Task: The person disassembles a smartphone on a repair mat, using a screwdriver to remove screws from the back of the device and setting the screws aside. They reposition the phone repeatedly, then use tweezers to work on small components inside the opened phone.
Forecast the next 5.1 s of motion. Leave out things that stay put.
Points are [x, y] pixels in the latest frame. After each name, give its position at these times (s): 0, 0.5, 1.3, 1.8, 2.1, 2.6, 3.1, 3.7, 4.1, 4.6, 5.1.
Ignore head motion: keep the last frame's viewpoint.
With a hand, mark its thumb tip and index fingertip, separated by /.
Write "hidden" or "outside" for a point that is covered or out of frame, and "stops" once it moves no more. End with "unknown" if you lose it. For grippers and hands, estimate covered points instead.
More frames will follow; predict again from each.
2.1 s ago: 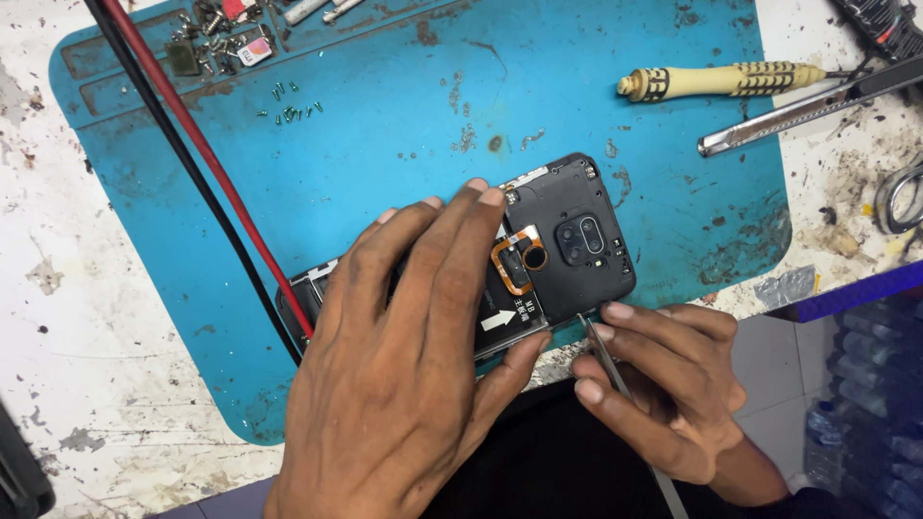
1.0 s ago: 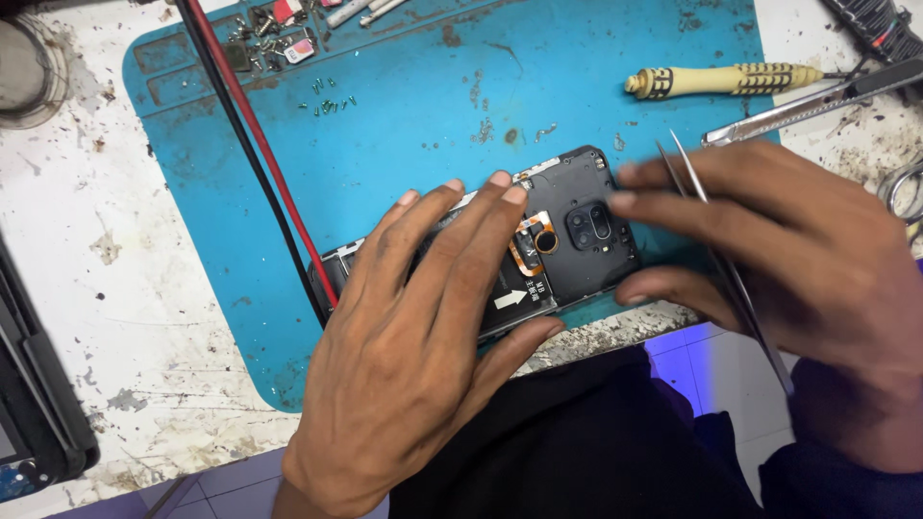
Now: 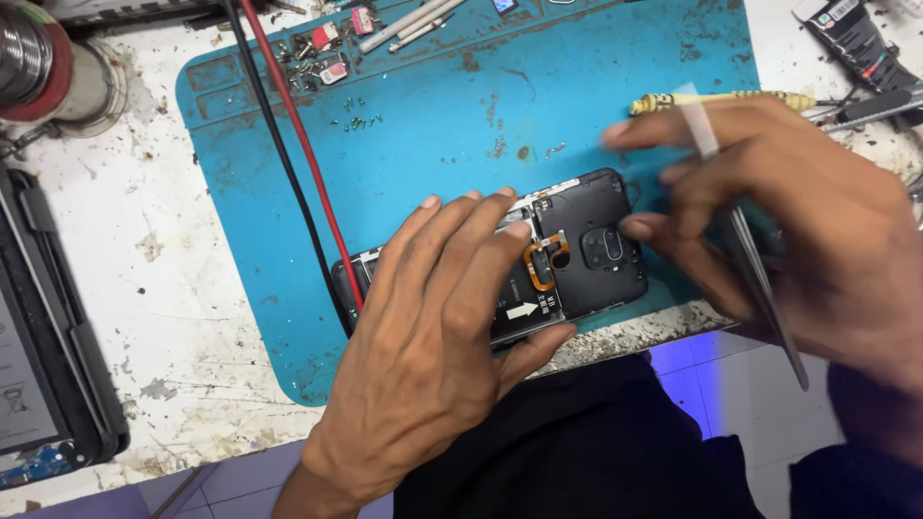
opened black smartphone: [493, 277] [500, 286] [499, 287] [498, 287] [498, 290] [497, 292] [497, 282] [460, 242] [451, 236] stops
metal tweezers: [744, 239] [695, 233] [633, 241] [629, 222] [607, 254] [591, 261] [910, 237] [799, 382] [761, 376] [718, 394] [662, 382]
left hand: [569, 336]/[507, 229] [573, 351]/[514, 238] [571, 351]/[508, 251] [570, 350]/[519, 246] [564, 350]/[513, 254] [559, 350]/[504, 260] [560, 357]/[522, 239] [526, 323]/[508, 178] [547, 326]/[543, 174] [558, 323]/[564, 176] [559, 320]/[559, 185]
right hand: [641, 242]/[668, 208] [643, 251]/[607, 224] [587, 250]/[567, 229] [598, 246]/[578, 218] [558, 257]/[568, 243] [554, 267]/[565, 250] [776, 240]/[781, 193] [695, 348]/[746, 307] [661, 356]/[693, 310] [609, 359]/[652, 332] [599, 343]/[620, 360]

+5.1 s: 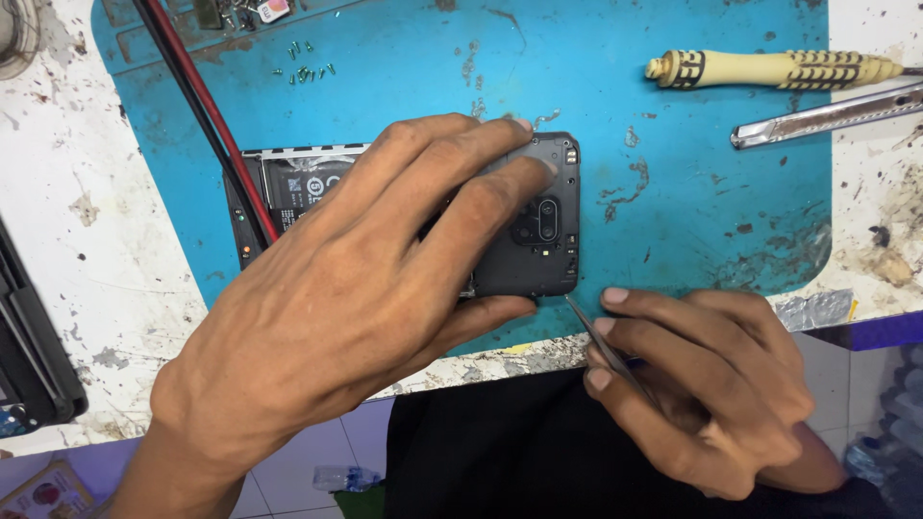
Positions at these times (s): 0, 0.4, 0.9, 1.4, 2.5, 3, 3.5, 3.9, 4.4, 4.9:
metal tweezers: [643, 392] [641, 392] [639, 394] [681, 409] [680, 388] [688, 382] [693, 379] [697, 373] [705, 373] [784, 305]
left hand: [527, 321]/[535, 167] [524, 313]/[501, 206] [516, 314]/[497, 208] [518, 318]/[499, 209] [540, 319]/[523, 214] [527, 334]/[516, 202] [500, 320]/[505, 180] [495, 318]/[497, 162] [513, 315]/[467, 141] [531, 316]/[466, 130]
right hand: [581, 338]/[598, 365] [577, 345]/[592, 362] [578, 359]/[605, 361] [592, 362]/[632, 342] [609, 351]/[663, 382] [615, 352]/[664, 382] [623, 352]/[661, 359] [626, 342]/[663, 341] [640, 334]/[671, 331] [667, 257]/[688, 202]

